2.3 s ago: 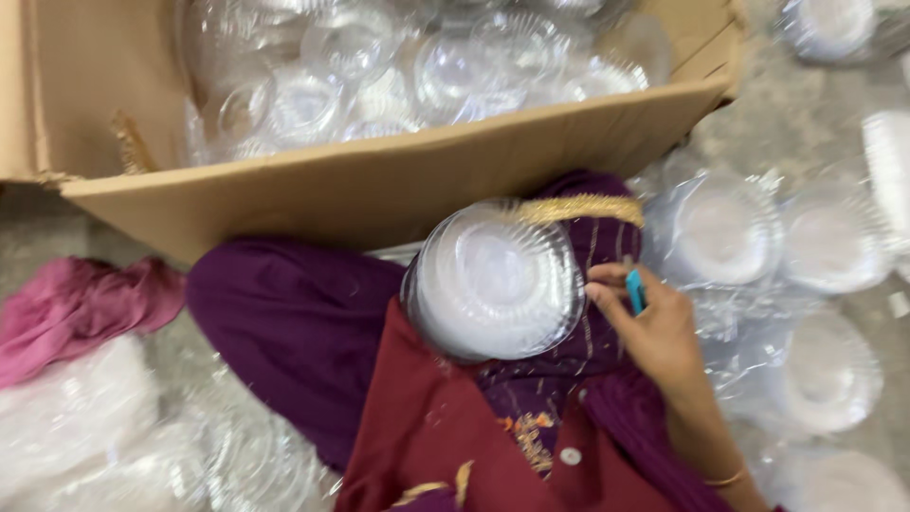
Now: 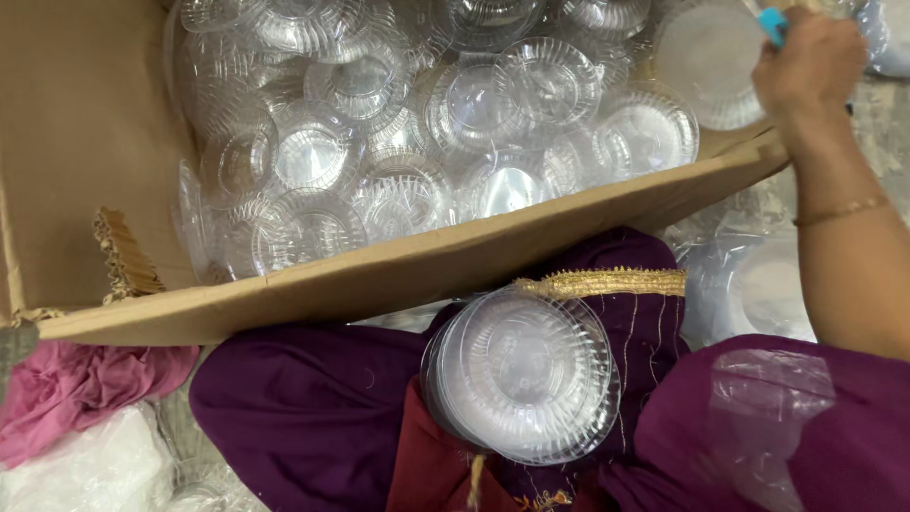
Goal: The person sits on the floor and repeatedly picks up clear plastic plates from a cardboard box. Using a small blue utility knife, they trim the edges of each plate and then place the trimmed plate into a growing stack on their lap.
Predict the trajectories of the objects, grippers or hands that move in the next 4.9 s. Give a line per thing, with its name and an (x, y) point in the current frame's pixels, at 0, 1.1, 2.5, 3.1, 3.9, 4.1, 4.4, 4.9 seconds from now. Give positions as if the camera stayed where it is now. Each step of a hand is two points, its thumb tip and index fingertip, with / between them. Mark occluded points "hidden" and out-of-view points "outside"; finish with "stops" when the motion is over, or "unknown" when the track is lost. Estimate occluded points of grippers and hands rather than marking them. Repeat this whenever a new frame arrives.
small blue utility knife: (773, 26) (649, 370) (452, 397) (653, 470) (654, 503) (661, 496) outside (648, 490)
clear plastic plate: (714, 64) (470, 495) outside outside outside outside outside outside
clear plastic plate: hidden (520, 379) (359, 501) outside stops
pair of clear plastic plates: hidden (566, 367) (349, 491) outside stops
right hand: (772, 43)/(784, 31) (599, 358)/(589, 337) (446, 423)/(454, 347) outside/(637, 479) outside/(627, 488) outside/(636, 480) outside outside/(626, 477)

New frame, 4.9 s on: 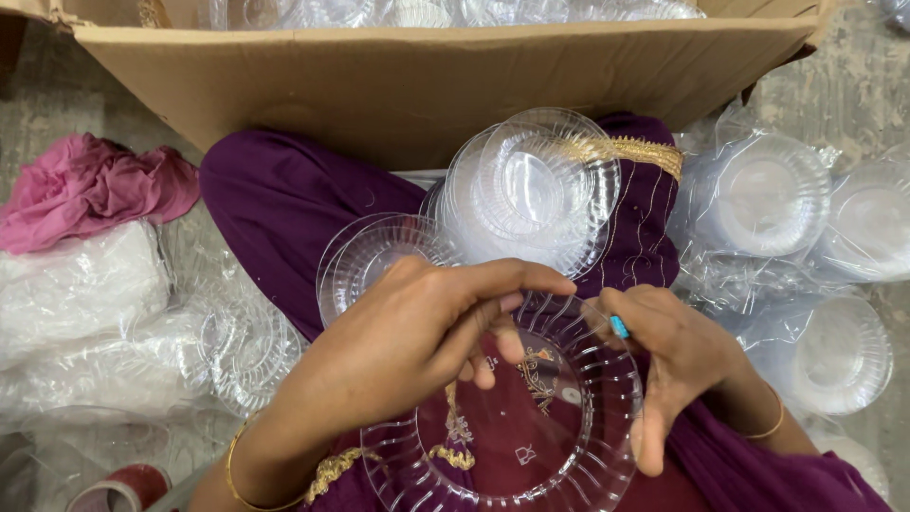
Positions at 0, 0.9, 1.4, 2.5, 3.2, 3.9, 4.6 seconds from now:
small blue utility knife: (617, 326) (712, 212) (630, 199) (594, 289) (584, 307) (597, 304) (586, 313)
clear plastic plate: (500, 412) (602, 180) (539, 187) (537, 175) stops
clear plastic plate: (394, 284) (404, 290) (385, 271) (507, 380) (505, 395) (508, 379) (505, 391)
left hand: (497, 299)/(562, 278) (405, 243)/(388, 192) (347, 212)/(340, 207) (533, 266)/(534, 289) (513, 291)/(526, 311) (545, 281)/(533, 315) (548, 297)/(535, 325)
right hand: (668, 472)/(599, 313) (659, 194)/(675, 174) (617, 210)/(618, 183) (641, 413)/(588, 303) (597, 306)/(598, 324) (609, 307)/(587, 318) (603, 312)/(599, 326)

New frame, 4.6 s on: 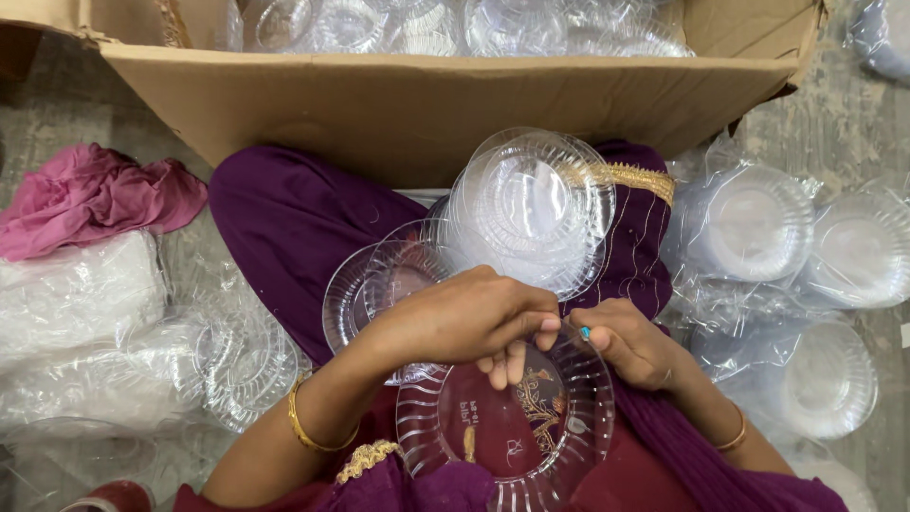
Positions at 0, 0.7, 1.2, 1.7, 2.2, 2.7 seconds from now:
small blue utility knife: (584, 333) (603, 336) (608, 350) (601, 407) (610, 359) (612, 415)
clear plastic plate: (505, 410) (514, 411) (509, 414) (478, 417) (497, 401) (491, 407)
left hand: (550, 316)/(537, 344) (559, 304)/(539, 342) (558, 308)/(538, 344) (505, 305)/(496, 343) (481, 292)/(491, 324) (457, 294)/(474, 320)
right hand: (601, 333)/(596, 346) (646, 455)/(594, 343) (645, 458)/(604, 356) (598, 444)/(592, 381) (627, 473)/(601, 361) (596, 431)/(594, 384)

